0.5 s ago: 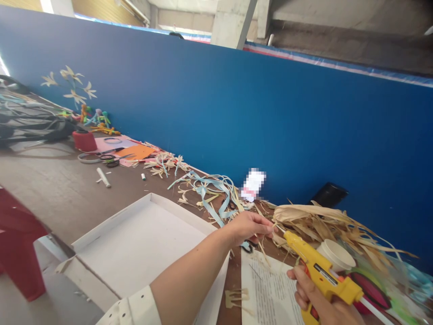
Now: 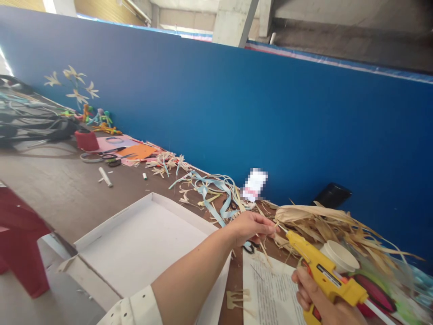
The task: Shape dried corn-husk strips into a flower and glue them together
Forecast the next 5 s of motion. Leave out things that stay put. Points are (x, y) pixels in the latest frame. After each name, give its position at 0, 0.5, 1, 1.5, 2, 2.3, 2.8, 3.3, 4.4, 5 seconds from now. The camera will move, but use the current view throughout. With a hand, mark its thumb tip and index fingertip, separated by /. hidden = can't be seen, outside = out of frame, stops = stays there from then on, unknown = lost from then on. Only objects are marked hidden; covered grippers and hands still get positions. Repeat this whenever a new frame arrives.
yellow hot glue gun: hidden hidden (327, 304) (328, 314) (312, 296) stops
thin corn-husk flower stem: (278, 226) (280, 226) (268, 224) (266, 219) (266, 225) (264, 226) (264, 226) (271, 226) (278, 232) (278, 232)
pale corn-husk petal: hidden hidden hidden hidden hidden hidden hidden (280, 236) (288, 226) (288, 228)
left hand: (279, 230)/(278, 230) (279, 229)/(276, 230) (270, 221)/(265, 222) (267, 221)/(264, 221) (268, 226)/(263, 223) (270, 225)/(260, 222) (266, 227)/(262, 223) (275, 225)/(269, 225) (281, 232)/(277, 232) (283, 233)/(279, 234)

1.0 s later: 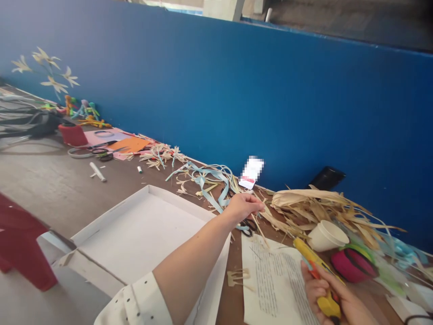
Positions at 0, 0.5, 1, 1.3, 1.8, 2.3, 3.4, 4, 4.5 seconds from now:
yellow hot glue gun: (319, 275) (320, 284) (306, 270) stops
thin corn-husk flower stem: (265, 209) (263, 204) (263, 209) (261, 211) (261, 211) (268, 210) (275, 215) stops
pale corn-husk petal: hidden hidden hidden hidden hidden (277, 219) (285, 209) stops
left hand: (267, 205)/(262, 207) (264, 205)/(261, 206) (265, 210)/(260, 208) (267, 210)/(257, 207) (263, 211)/(259, 208) (272, 209)/(266, 210) (278, 215)/(273, 216) stops
right hand: (316, 271)/(308, 266) (322, 284)/(310, 274) (291, 271)/(289, 266) (265, 240)/(263, 241) (265, 238)/(263, 242) (286, 216)/(285, 216) (290, 207)/(291, 209) stops

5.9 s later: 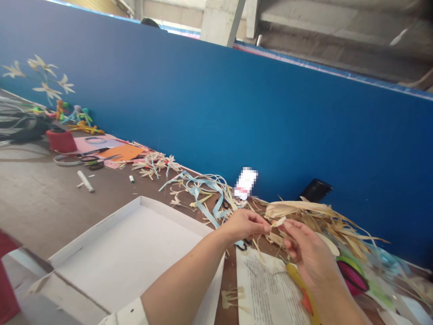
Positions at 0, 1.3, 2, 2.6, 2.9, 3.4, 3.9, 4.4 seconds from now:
left hand: (275, 229)/(269, 230) (270, 225)/(267, 226) (269, 228)/(267, 229) (268, 227)/(267, 227) (269, 228)/(267, 228) (269, 229)/(265, 218) (244, 198)/(243, 204) (269, 224)/(271, 220)
right hand: (284, 222)/(284, 221) (274, 221)/(273, 224) (276, 221)/(274, 228) (269, 222)/(270, 227) (270, 222)/(271, 229) (271, 222)/(271, 228) (273, 223)/(274, 228) (272, 223)/(271, 224)

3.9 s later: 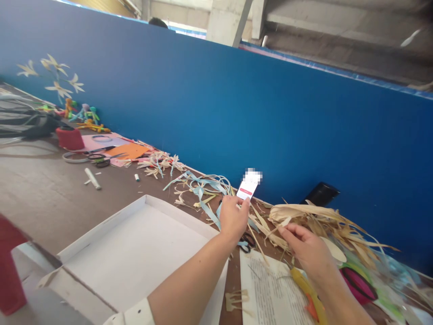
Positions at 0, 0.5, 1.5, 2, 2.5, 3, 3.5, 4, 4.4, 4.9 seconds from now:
thin corn-husk flower stem: (271, 233) (273, 227) (271, 221) (267, 223) (266, 219) (266, 219) (271, 225) (278, 234) (278, 229) (280, 234)
pale corn-husk petal: (284, 222) (280, 221) (273, 213) (270, 214) (269, 211) (268, 212) (274, 217) (284, 225) (283, 221) (285, 226)
pale corn-husk petal: hidden hidden hidden hidden hidden hidden (283, 244) (288, 233) (292, 232) (287, 233)
left hand: (249, 200)/(248, 206) (275, 227)/(276, 223) (274, 223)/(271, 219) (270, 224)/(268, 221) (269, 221)/(266, 218) (269, 221)/(267, 218) (277, 226)/(272, 225) (282, 237)/(279, 235) (283, 231)/(279, 230) (285, 236)/(281, 234)
right hand: (279, 226)/(279, 231) (277, 226)/(277, 227) (300, 243)/(298, 239) (285, 272)/(281, 273) (261, 250)/(256, 252) (261, 246)/(258, 251) (291, 246)/(286, 238) (296, 238)/(293, 231) (295, 235)/(300, 228) (289, 230)/(288, 231)

